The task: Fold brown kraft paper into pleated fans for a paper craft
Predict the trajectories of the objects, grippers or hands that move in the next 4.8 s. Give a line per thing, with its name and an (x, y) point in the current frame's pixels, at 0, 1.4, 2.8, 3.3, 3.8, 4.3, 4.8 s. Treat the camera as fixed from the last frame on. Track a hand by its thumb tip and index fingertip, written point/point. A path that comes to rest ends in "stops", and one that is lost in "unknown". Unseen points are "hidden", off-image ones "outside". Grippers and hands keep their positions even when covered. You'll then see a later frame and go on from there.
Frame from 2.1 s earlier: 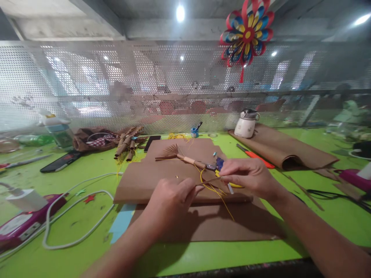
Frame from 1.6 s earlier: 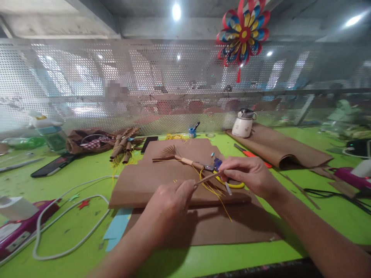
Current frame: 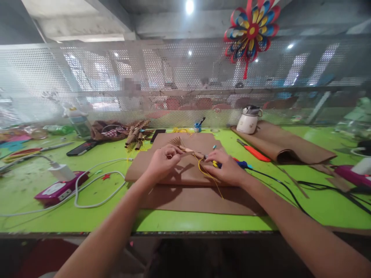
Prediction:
pleated brown kraft paper strip: (184, 155) (192, 165) hidden hidden hidden hidden hidden
small brown kraft paper square: hidden (217, 163) (190, 151) (200, 168) (202, 168) (201, 174) (203, 176)
left hand: (178, 156)/(176, 164) (190, 167)/(188, 174) (188, 152)/(186, 153) (192, 154)/(195, 156) (192, 158)/(197, 153) (195, 155)/(192, 170) (199, 164)/(199, 172)
right hand: (206, 167)/(205, 164) (225, 153)/(225, 151) (200, 143)/(199, 148) (202, 157)/(203, 157) (205, 155)/(204, 151) (203, 159)/(202, 157) (204, 159)/(203, 157)

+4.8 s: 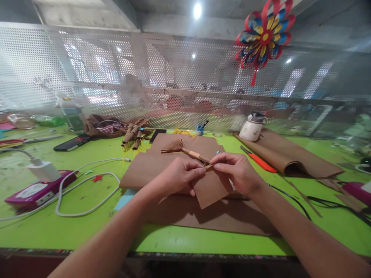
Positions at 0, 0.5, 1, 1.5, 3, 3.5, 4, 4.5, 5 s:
left hand: (209, 172)/(207, 181) (210, 173)/(206, 183) (207, 173)/(203, 178) (209, 175)/(205, 180) (208, 169)/(202, 178) (208, 171)/(204, 180) (207, 171)/(206, 175) (207, 171)/(200, 179) (204, 170)/(199, 176)
right hand: (214, 167)/(212, 164) (210, 171)/(206, 169) (210, 167)/(212, 168) (210, 167)/(212, 168) (218, 153)/(219, 160) (212, 161)/(215, 165) (211, 161)/(212, 166) (207, 165)/(211, 170) (216, 155)/(212, 163)

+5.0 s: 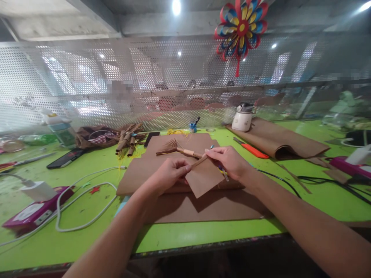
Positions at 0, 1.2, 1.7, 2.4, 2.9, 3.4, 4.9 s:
small brown kraft paper square: (203, 176) (203, 174) (204, 174) (202, 182) (202, 183) (204, 182) (202, 180)
left hand: (196, 167)/(192, 174) (196, 165)/(195, 165) (195, 166)/(198, 159) (198, 164)/(198, 178) (201, 168)/(201, 177) (201, 167)/(197, 177) (198, 167)/(199, 172)
right hand: (205, 151)/(204, 159) (202, 165)/(201, 162) (204, 164)/(201, 160) (201, 170)/(198, 167) (201, 169)/(199, 166) (205, 166)/(203, 164) (199, 163)/(202, 166)

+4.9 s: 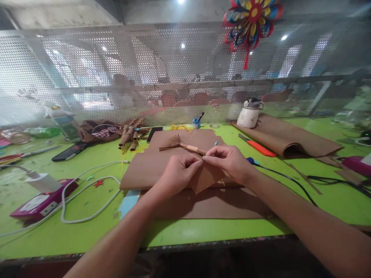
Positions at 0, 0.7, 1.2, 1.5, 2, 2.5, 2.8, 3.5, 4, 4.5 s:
small brown kraft paper square: (206, 177) (204, 180) (206, 177) (206, 180) (211, 175) (212, 172) (215, 172) (210, 167) (210, 171) (212, 173)
left hand: (202, 163)/(203, 169) (204, 164)/(204, 169) (202, 163)/(204, 166) (204, 165)/(206, 168) (203, 167)/(199, 171) (202, 163)/(202, 172) (205, 165)/(200, 172) (200, 163)/(198, 160) (200, 163)/(201, 159) (199, 163)/(203, 162)
right hand: (205, 159)/(207, 162) (203, 161)/(206, 165) (205, 157)/(208, 163) (202, 161)/(205, 164) (208, 156)/(211, 159) (211, 152)/(212, 156) (212, 151)/(213, 156) (213, 148)/(212, 152) (209, 156)/(204, 155) (208, 162)/(201, 160)

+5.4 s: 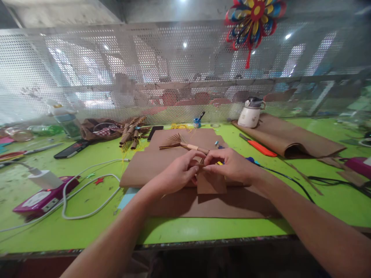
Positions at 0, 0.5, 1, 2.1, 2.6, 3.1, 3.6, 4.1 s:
small brown kraft paper square: (211, 179) (208, 187) (206, 188) (207, 189) (204, 184) (206, 185) (204, 186) (201, 178)
left hand: (205, 168)/(210, 161) (207, 169)/(210, 162) (203, 170)/(207, 163) (208, 169)/(207, 167) (202, 163)/(204, 162) (201, 161)/(206, 161) (202, 161)/(204, 160) (199, 158)/(194, 166)

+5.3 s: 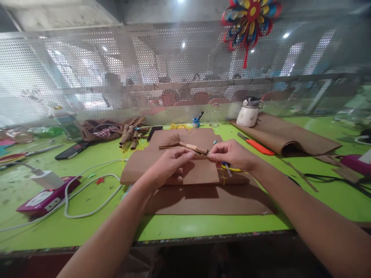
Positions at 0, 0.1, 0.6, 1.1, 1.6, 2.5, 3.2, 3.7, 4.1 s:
small brown kraft paper square: (201, 171) (201, 171) (199, 170) (198, 171) (201, 178) (200, 178) (204, 172) (207, 177) (207, 179)
left hand: (195, 156)/(196, 161) (197, 161)/(196, 157) (195, 160)/(196, 155) (196, 163)/(197, 157) (197, 162)/(198, 161) (200, 162)/(197, 165) (200, 156)/(200, 164) (204, 166)/(204, 171) (205, 167)/(205, 173)
right hand: (208, 158)/(212, 161) (208, 158)/(211, 161) (208, 158)/(211, 163) (208, 161)/(209, 162) (211, 165)/(201, 157) (205, 167)/(201, 167) (205, 162)/(199, 161) (207, 164)/(205, 167) (207, 166)/(204, 166)

